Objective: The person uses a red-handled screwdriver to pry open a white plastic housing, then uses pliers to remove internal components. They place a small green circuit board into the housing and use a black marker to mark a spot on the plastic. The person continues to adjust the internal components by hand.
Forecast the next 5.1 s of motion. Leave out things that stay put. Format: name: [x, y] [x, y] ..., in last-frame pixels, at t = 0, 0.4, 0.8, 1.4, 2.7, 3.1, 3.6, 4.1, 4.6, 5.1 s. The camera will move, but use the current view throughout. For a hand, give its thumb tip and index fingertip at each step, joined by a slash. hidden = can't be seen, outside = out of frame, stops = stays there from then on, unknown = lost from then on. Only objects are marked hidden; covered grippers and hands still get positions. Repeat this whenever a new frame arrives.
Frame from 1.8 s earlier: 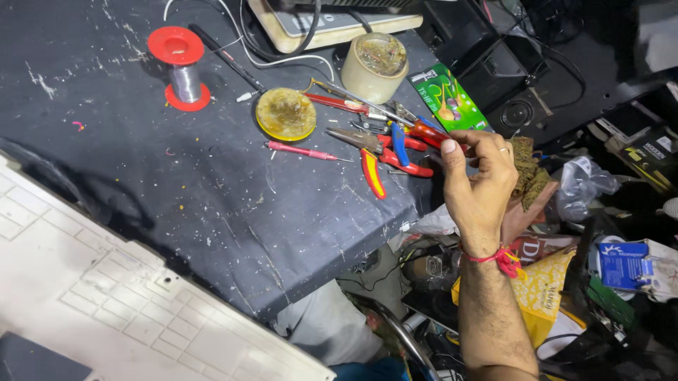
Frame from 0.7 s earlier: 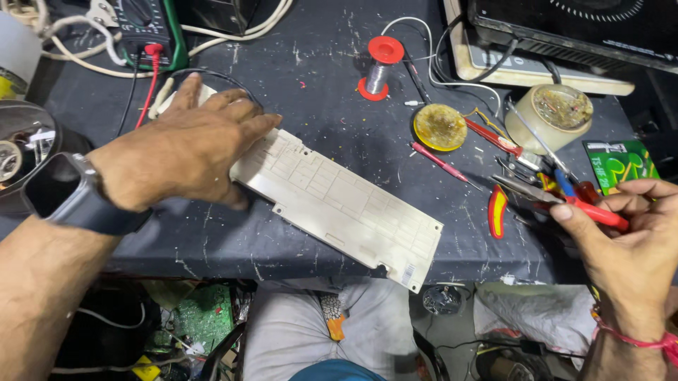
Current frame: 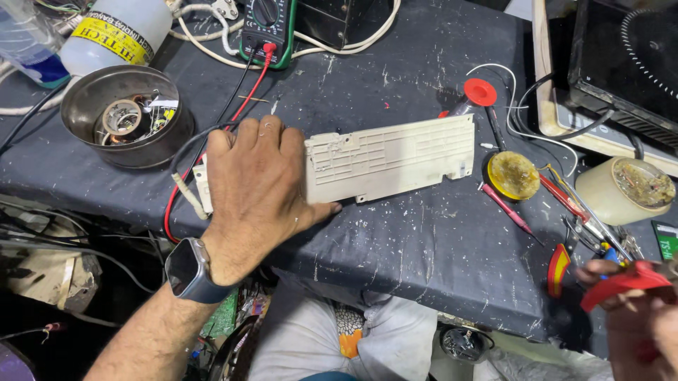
white plastic housing with circuit board: [337, 166] [340, 165] [333, 164] [321, 160] [320, 151] [318, 145] [319, 147] [321, 144] [329, 150] [331, 142]
red-handled long-nose pliers: [625, 280] [450, 253] [380, 222] [374, 214] [350, 186] [344, 181] [347, 200] [352, 198] [368, 204] [371, 180]
left hand: [332, 209]/[295, 153] [340, 209]/[304, 139] [331, 202]/[298, 140] [328, 196]/[290, 137] [321, 178]/[281, 139] [326, 188]/[283, 136] [321, 195]/[282, 146] [313, 168]/[284, 136] [321, 175]/[297, 127] [324, 174]/[300, 125]
right hand: [650, 303]/[632, 286] [474, 294]/[446, 264] [397, 249]/[383, 247] [383, 241]/[396, 241] [359, 211]/[381, 199] [373, 220]/[383, 203] [348, 218]/[362, 203] [350, 215]/[365, 202] [369, 222]/[375, 204] [379, 201]/[390, 185]

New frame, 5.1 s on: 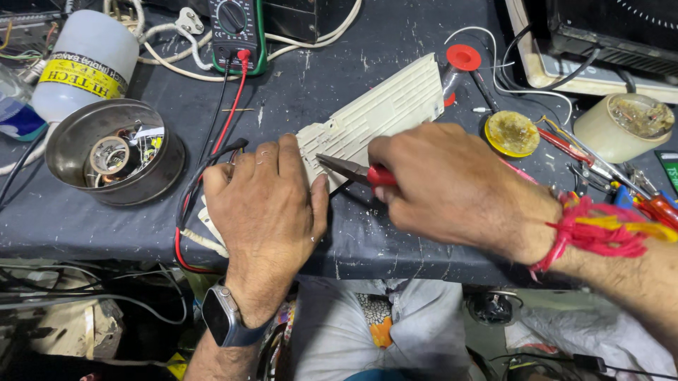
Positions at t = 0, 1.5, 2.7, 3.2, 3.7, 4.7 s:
white plastic housing with circuit board: [323, 146] [320, 152] [312, 155] [298, 164] [297, 161] [297, 155]
red-handled long-nose pliers: [371, 175] [403, 220] [419, 207] stops
thin pink precision screwdriver: [521, 174] [521, 174] [465, 122] [427, 120] [343, 160] [311, 189]
left hand: [323, 178]/[289, 136] [302, 159]/[279, 140] [322, 201]/[274, 137] [314, 209]/[261, 147] [314, 206]/[258, 145] [308, 212]/[263, 143]
right hand: [383, 194]/[390, 175] [402, 234]/[410, 204] [467, 145]/[475, 123] [397, 142]/[403, 128] [334, 165]/[338, 156] [315, 203]/[300, 166]

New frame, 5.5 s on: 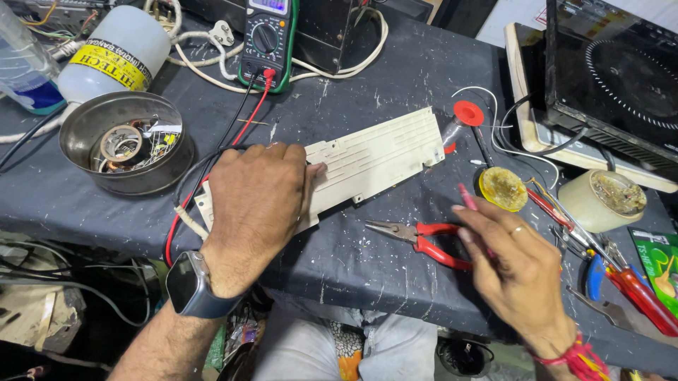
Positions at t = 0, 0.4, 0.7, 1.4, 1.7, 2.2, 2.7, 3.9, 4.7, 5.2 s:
white plastic housing with circuit board: [323, 175] [338, 174] [337, 174] [339, 165] [339, 168] [338, 167] [338, 167] [332, 169] [333, 170] [332, 176]
thin pink precision screwdriver: [470, 206] [505, 229] [523, 246] stops
small white plastic cut-out piece: hidden [319, 154] [317, 152] [332, 103] [349, 106] [361, 110] [360, 113] [335, 124] [336, 128] [338, 128]
left hand: [322, 169]/[294, 173] [317, 155]/[300, 166] [298, 163]/[299, 153] [298, 166]/[293, 114] [298, 163]/[299, 123] [303, 186]/[319, 163] [305, 187]/[296, 179] [303, 171]/[297, 160] [306, 176]/[299, 162] [304, 182]/[298, 165]
right hand: [462, 237]/[461, 213] [500, 255]/[507, 237] [440, 218]/[445, 197] [324, 111]/[326, 112] [346, 111]/[337, 97] [357, 117]/[347, 105] [356, 121]/[345, 108] [323, 211]/[321, 124] [336, 209]/[322, 132] [337, 191]/[322, 135]

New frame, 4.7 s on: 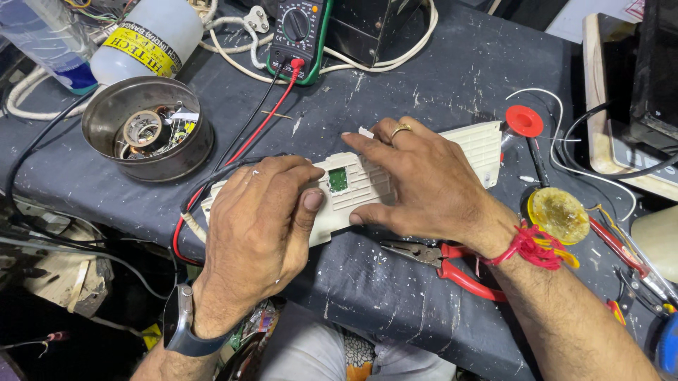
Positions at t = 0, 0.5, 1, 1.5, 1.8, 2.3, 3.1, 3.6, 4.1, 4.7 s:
white plastic housing with circuit board: [355, 182] [352, 189] [342, 199] [342, 239] [337, 240] [335, 192] [354, 178] [363, 174] [353, 173] [363, 180]
thin pink precision screwdriver: [583, 285] [583, 285] [583, 285] [583, 285] [583, 285] hidden hidden hidden [551, 270] hidden
small white plastic cut-out piece: [366, 132] [367, 133] [369, 137] [390, 242] [396, 239] [364, 146] [395, 106] [426, 157] hidden hidden
left hand: [320, 191]/[313, 174] [317, 197]/[311, 178] [297, 237]/[258, 175] [276, 311]/[275, 294] [271, 299]/[270, 279] [299, 217]/[287, 187] [335, 182]/[306, 165] [337, 166]/[331, 146] [346, 155]/[352, 134] [321, 176]/[328, 137]
right hand: [357, 224]/[348, 136] [359, 205]/[348, 140] [356, 203]/[349, 151] [380, 255]/[373, 242] [381, 253]/[374, 237] [352, 199]/[347, 162] [390, 133]/[373, 120] [430, 169]/[428, 137] [611, 302]/[611, 288] [504, 206]/[500, 189]

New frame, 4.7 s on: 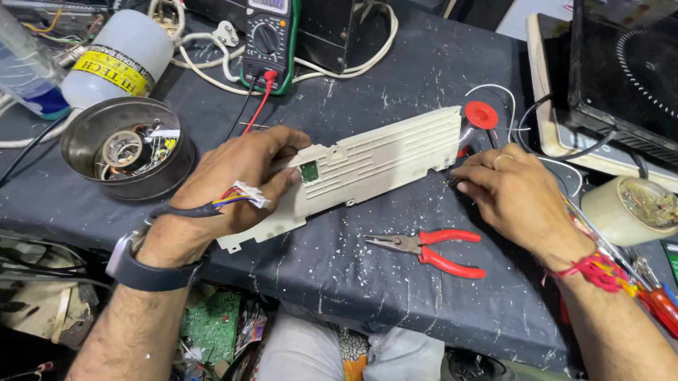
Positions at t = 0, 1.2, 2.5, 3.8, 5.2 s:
white plastic housing with circuit board: [337, 175] [342, 175] [332, 184] [341, 171] [351, 189]
small thin metal blade: [450, 178] [470, 196] [372, 146] [381, 154] [353, 178]
left hand: [298, 174]/[302, 138] [309, 175]/[304, 135] [312, 157]/[318, 148] [315, 155]/[319, 139] [337, 148]/[348, 151]
right hand: [466, 190]/[460, 175] [481, 196]/[464, 184] [375, 139]/[374, 120] [383, 155]/[380, 144] [359, 186]/[351, 178]

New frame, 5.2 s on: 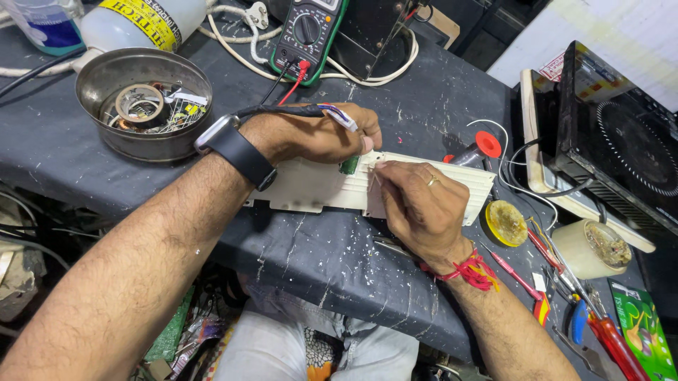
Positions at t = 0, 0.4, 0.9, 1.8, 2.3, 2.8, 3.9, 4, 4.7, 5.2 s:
white plastic housing with circuit board: [366, 185] [366, 184] [304, 166] [370, 183] [371, 175] stops
large screwdriver with translucent red handle: [604, 330] [604, 330] [604, 330] [620, 339] [628, 343] [627, 350] stops
black marker-like tool: hidden hidden hidden hidden hidden hidden [600, 188] [630, 219] [564, 202] [571, 193]
small thin metal blade: [372, 175] [371, 176] [426, 226] [515, 308] stops
left hand: [367, 142]/[372, 148] [368, 143]/[368, 148] [325, 126]/[330, 129] [426, 179]/[416, 181] [443, 193]/[433, 193] [431, 168]/[422, 168] [358, 122]/[368, 129] [364, 120]/[368, 125] [392, 101]/[365, 119] [395, 97]/[363, 121]
right hand: [385, 181]/[385, 171] [380, 178]/[381, 169] [379, 183]/[392, 157] [614, 335]/[621, 327] [658, 354]/[661, 352] outside [606, 196]/[615, 194] [596, 217]/[606, 213] [555, 206]/[534, 200] [565, 207]/[544, 207]

